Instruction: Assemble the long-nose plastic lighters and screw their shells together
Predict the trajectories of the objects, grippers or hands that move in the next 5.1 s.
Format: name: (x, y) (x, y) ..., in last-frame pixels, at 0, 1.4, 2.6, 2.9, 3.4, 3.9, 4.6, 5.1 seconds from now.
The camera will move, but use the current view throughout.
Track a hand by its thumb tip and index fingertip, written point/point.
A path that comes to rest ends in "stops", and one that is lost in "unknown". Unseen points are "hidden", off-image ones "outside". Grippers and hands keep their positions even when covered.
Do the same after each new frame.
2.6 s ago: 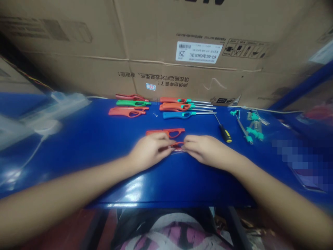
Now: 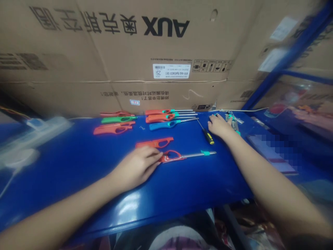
orange lighter body with metal nozzle: (168, 158) (165, 158) (159, 163) (158, 163) (158, 163) (162, 161) (164, 160) (167, 159)
teal plastic trigger: hidden (190, 133) (165, 159) (165, 158) (165, 159) (169, 161) stops
left hand: (159, 162)/(166, 157) (159, 162)/(166, 155) (156, 166)/(162, 160) (157, 166)/(162, 160) (157, 166)/(163, 158) (158, 167)/(169, 159) (153, 166)/(168, 157) (153, 163)/(167, 156)
right hand: (210, 121)/(208, 118) (189, 137)/(193, 132) (172, 159)/(173, 161) (171, 160)/(174, 162) (173, 161)/(175, 164) (176, 159)/(175, 161) (185, 138)/(184, 141) (220, 121)/(220, 117)

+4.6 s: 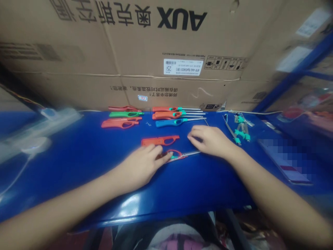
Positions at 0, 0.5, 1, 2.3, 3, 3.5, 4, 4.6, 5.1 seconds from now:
left hand: (158, 163)/(173, 155) (158, 160)/(172, 154) (161, 159)/(172, 154) (160, 161)/(168, 155) (167, 157)/(172, 154) (166, 155)/(162, 155) (166, 155)/(164, 154) (167, 157)/(165, 155) (167, 159)/(168, 154)
right hand: (192, 137)/(190, 140) (229, 122)/(229, 117) (231, 123)/(228, 119) unknown

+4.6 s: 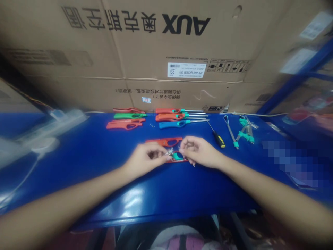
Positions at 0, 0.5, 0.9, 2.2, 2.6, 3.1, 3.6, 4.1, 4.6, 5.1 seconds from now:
left hand: (170, 158)/(168, 156) (170, 160)/(171, 155) (170, 160)/(172, 156) stops
right hand: (177, 153)/(182, 151) (176, 153)/(179, 157) (176, 154)/(180, 157) (176, 156)/(178, 160) (176, 156)/(178, 160) (174, 155)/(177, 159) (173, 153)/(179, 159) (174, 155)/(177, 158) stops

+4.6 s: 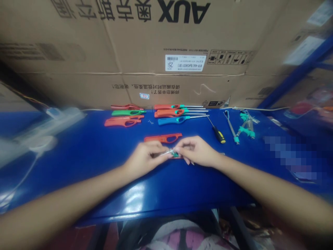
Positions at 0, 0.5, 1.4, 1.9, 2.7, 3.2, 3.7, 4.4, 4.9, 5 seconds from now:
left hand: (170, 156)/(174, 153) (170, 156)/(173, 153) (169, 156)/(172, 152) (165, 159)/(164, 156) (164, 158)/(166, 156) (165, 157)/(166, 156) (164, 157)/(165, 155) (168, 164)/(178, 156) stops
right hand: (172, 151)/(176, 154) (173, 150)/(175, 152) (175, 152)/(175, 153) (182, 157)/(174, 154) (183, 157)/(176, 153) (182, 167)/(168, 154) (186, 161)/(172, 152) (185, 155)/(184, 156) (190, 146)/(176, 146) (192, 144)/(175, 142)

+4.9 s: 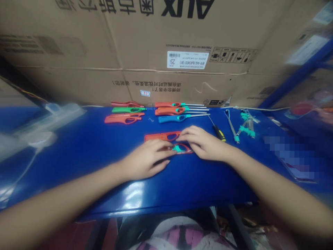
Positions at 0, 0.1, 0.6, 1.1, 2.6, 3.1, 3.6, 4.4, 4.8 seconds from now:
orange lighter body with metal nozzle: (174, 151) (174, 151) (174, 151) (174, 152) (172, 152) (171, 152) (172, 148) (173, 143) (172, 153)
orange lighter cover shell: (163, 136) (163, 136) (175, 135) (172, 143) (170, 150) (169, 150) (170, 146) (170, 142) (168, 152)
teal plastic trigger: (178, 149) (178, 148) (178, 149) (178, 150) (178, 148) (178, 149) (179, 146) (179, 141) hidden
left hand: (168, 162)/(179, 154) (167, 161)/(179, 154) (167, 155)/(174, 148) (164, 151)/(169, 142) (163, 157)/(167, 149) (163, 157)/(166, 150) (163, 151)/(165, 146) (165, 140)/(166, 145) (170, 159)/(175, 149)
right hand: (190, 144)/(177, 144) (192, 142)/(175, 140) (190, 139)/(191, 139) (183, 139)/(182, 137) (182, 156)/(177, 147) (182, 156)/(177, 148) (182, 151)/(180, 149) (184, 145)/(180, 137) (183, 153)/(176, 148)

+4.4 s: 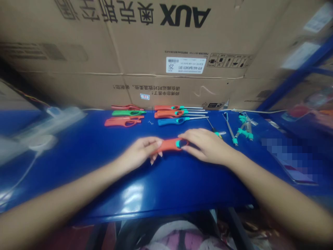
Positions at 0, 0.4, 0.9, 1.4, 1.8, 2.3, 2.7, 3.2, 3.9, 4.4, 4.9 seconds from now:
orange lighter body with metal nozzle: (172, 145) (171, 155) (171, 148) (172, 146) (172, 139) (172, 144) (171, 149) (173, 147) (172, 148) (176, 148) (179, 150)
orange lighter cover shell: (169, 144) (167, 155) (169, 147) (170, 145) (169, 139) (169, 143) (168, 149) (169, 147) (168, 148) (172, 147) (175, 149)
teal plastic trigger: (178, 144) hidden hidden hidden hidden hidden (172, 149) (173, 149) (175, 148) (180, 148) (183, 150)
black and yellow screwdriver: (216, 133) (216, 133) (216, 133) (216, 133) (216, 133) (216, 133) (216, 133) (216, 133) (216, 133) (218, 123) (220, 114)
left hand: (164, 143)/(166, 147) (170, 161)/(175, 151) (166, 157)/(170, 148) (164, 152)/(168, 145) (160, 146)/(164, 139) (164, 151)/(167, 146) (164, 154)/(164, 155) (164, 155)/(168, 147) (166, 155)/(165, 148) (162, 150)/(164, 143) (163, 155)/(169, 146)
right hand: (183, 148)/(179, 140) (182, 156)/(175, 151) (187, 148)/(185, 145) (187, 148)/(186, 141) (197, 134)/(195, 133) (187, 146)/(184, 142) (187, 149)/(188, 148) (187, 147)/(190, 149) (187, 146)/(191, 147) (196, 138)/(205, 138) (214, 117)/(214, 115)

